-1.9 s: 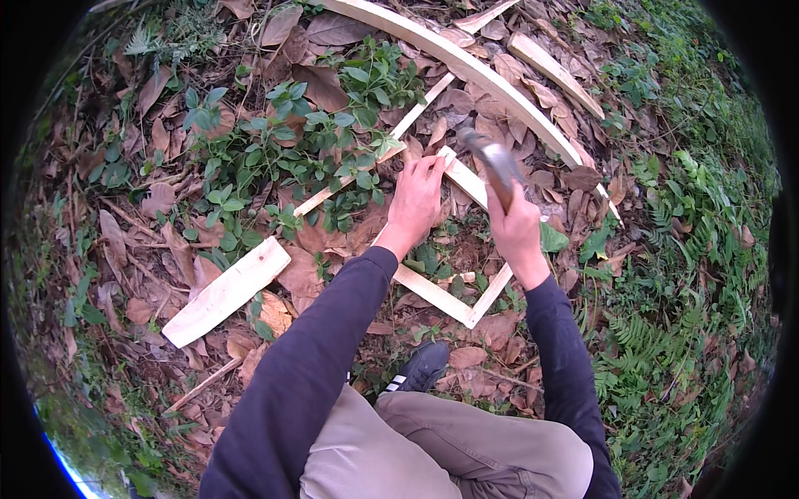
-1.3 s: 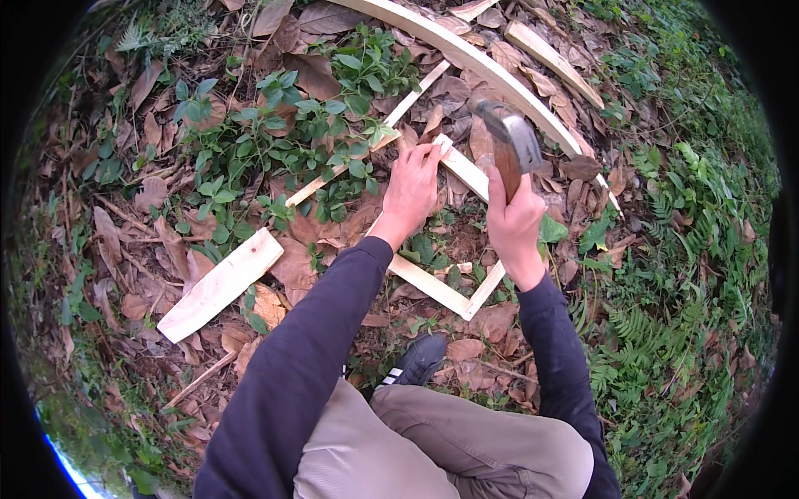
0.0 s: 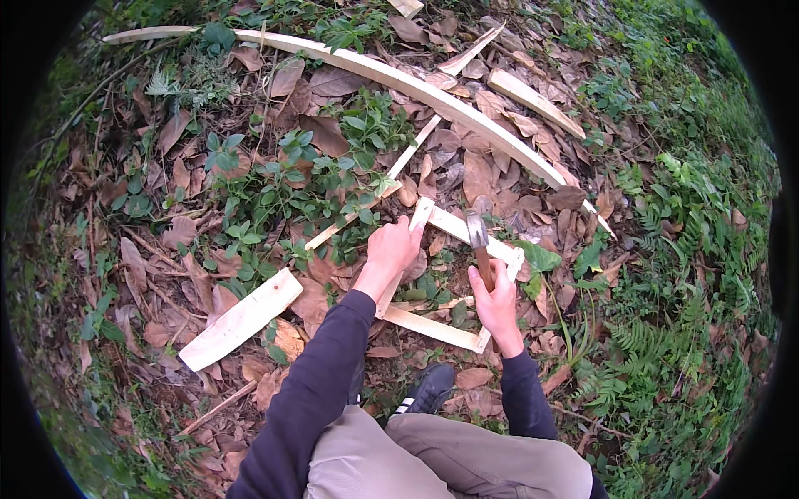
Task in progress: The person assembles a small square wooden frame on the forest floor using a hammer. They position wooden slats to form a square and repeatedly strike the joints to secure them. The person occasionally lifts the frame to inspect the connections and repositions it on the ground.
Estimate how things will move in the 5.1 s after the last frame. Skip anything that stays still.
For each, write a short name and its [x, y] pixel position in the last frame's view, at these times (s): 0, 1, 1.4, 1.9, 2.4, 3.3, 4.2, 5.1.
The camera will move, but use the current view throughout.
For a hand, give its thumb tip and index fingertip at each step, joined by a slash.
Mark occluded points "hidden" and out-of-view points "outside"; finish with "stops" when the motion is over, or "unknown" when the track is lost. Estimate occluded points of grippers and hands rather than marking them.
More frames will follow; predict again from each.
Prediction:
claw hammer with wooden handle: [482, 256] [470, 253] [486, 257] [454, 227] [473, 230] [472, 232] [467, 220] [468, 226]
left hand: [425, 224]/[405, 229] [428, 200]/[429, 226] [425, 235]/[410, 220] [421, 228]/[407, 232] [423, 225]/[409, 229] [424, 231]/[426, 204] [420, 239]/[426, 205] [425, 234]/[429, 205]
right hand: [474, 269]/[482, 269] [464, 272]/[471, 270] [478, 270]/[480, 268] [464, 249]/[474, 256] [473, 247]/[481, 253] [472, 252]/[479, 249] [469, 240]/[481, 240] [469, 246]/[479, 245]

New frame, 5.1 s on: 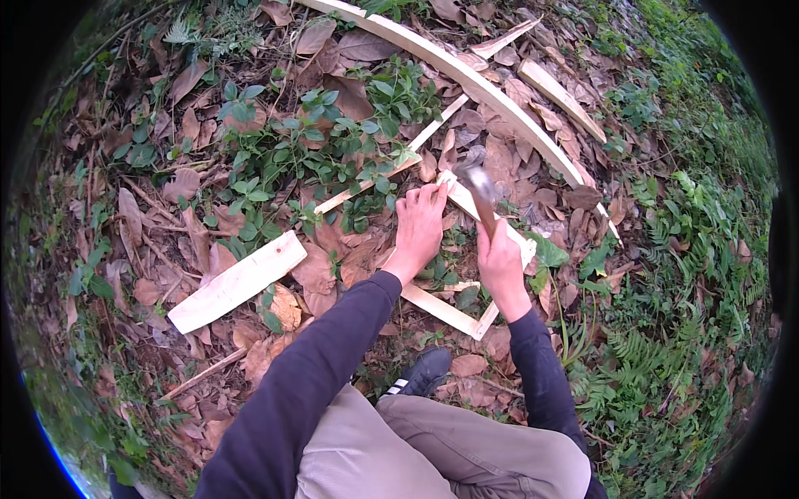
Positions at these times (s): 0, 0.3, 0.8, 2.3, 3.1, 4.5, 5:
claw hammer with wooden handle: [484, 208] [484, 209] [504, 195] [498, 294] [485, 302] [460, 201] [457, 188]
small square wooden frame: [459, 258] [460, 257] [459, 255] [458, 253] [461, 259] [451, 281] [452, 280]
left hand: [437, 212]/[445, 182] [435, 212]/[443, 180] [435, 209]/[442, 181] [430, 213]/[420, 195] [424, 230]/[420, 196] [413, 248]/[400, 241] [421, 246]/[404, 235]
right hand: [484, 229]/[493, 230] [482, 229]/[491, 230] [495, 219]/[505, 221] [491, 307]/[496, 313] [473, 311]/[475, 316] [438, 211]/[451, 215] [427, 208]/[454, 211]

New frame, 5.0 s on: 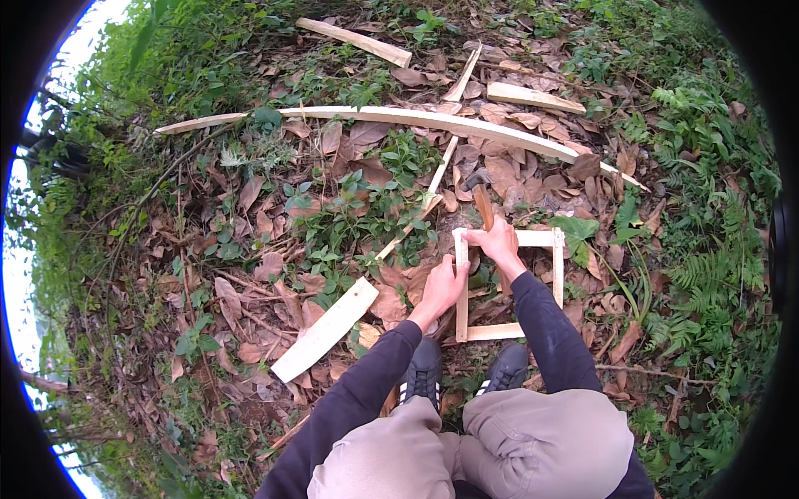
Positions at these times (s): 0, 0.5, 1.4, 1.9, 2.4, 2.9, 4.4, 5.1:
claw hammer with wooden handle: [484, 210] [509, 248] [521, 278] [516, 269] [504, 262] [496, 243] stops
left hand: [471, 264]/[457, 261] [464, 247]/[458, 235] [475, 257]/[456, 248] [469, 244]/[475, 253] [470, 242]/[466, 252] [472, 242]/[474, 255] stops
right hand: [466, 234]/[490, 229] [504, 259]/[509, 261] [513, 293]/[514, 298] [511, 286]/[514, 293] [506, 277]/[514, 277] [501, 260]/[511, 259] [506, 256]/[519, 254] [507, 254]/[517, 249]

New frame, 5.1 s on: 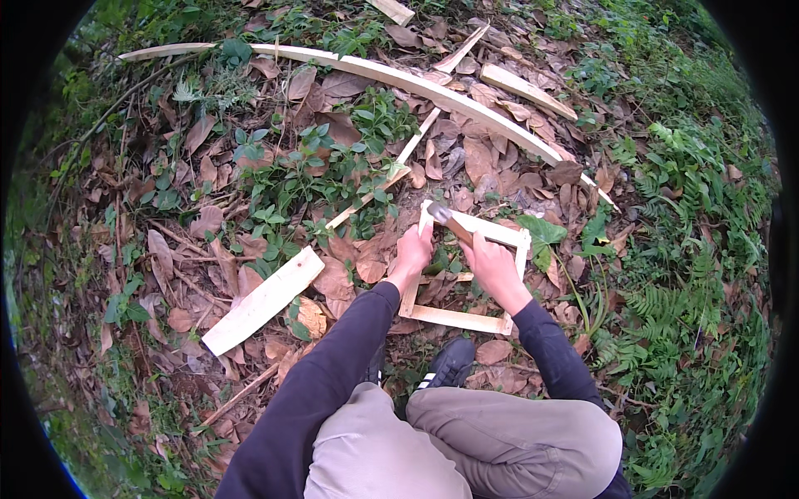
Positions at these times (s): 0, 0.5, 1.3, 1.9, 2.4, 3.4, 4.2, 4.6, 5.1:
claw hammer with wooden handle: [459, 231] [454, 225] [476, 224] [477, 248] [485, 234] [463, 217] [467, 207] [476, 239] [469, 237]
right hand: [465, 244]/[477, 240] [459, 241]/[472, 238] [472, 243]/[480, 244] [465, 266]/[475, 278] [481, 263]/[483, 266] [450, 239]/[453, 240] [463, 227]/[462, 236] [482, 258]/[489, 261] [472, 256]/[484, 256]

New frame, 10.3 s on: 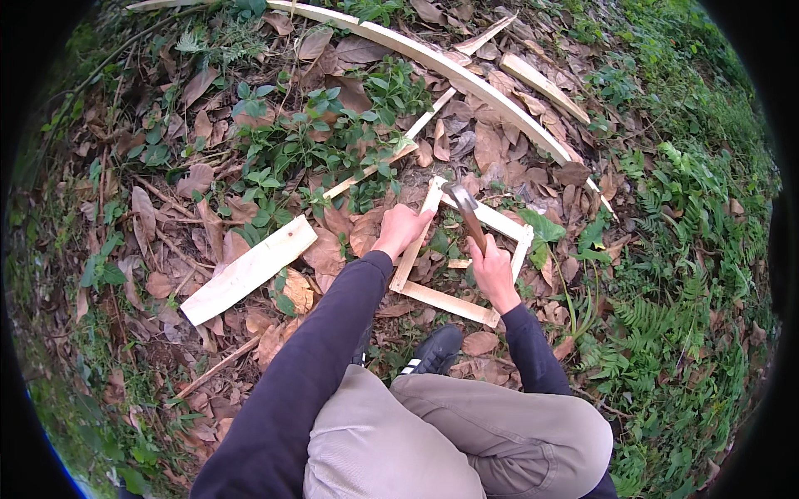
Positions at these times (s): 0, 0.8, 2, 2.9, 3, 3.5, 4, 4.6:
claw hammer with wooden handle: [472, 223] [470, 220] [488, 218] [494, 218] [490, 228] [473, 228] [480, 222] [497, 224]
right hand: [472, 241]/[481, 242] [473, 239]/[483, 237] [478, 239]/[484, 240] [487, 239]/[493, 241] [481, 243]/[488, 245] [476, 242]/[486, 246] [479, 238]/[488, 241] [485, 247]/[495, 241]

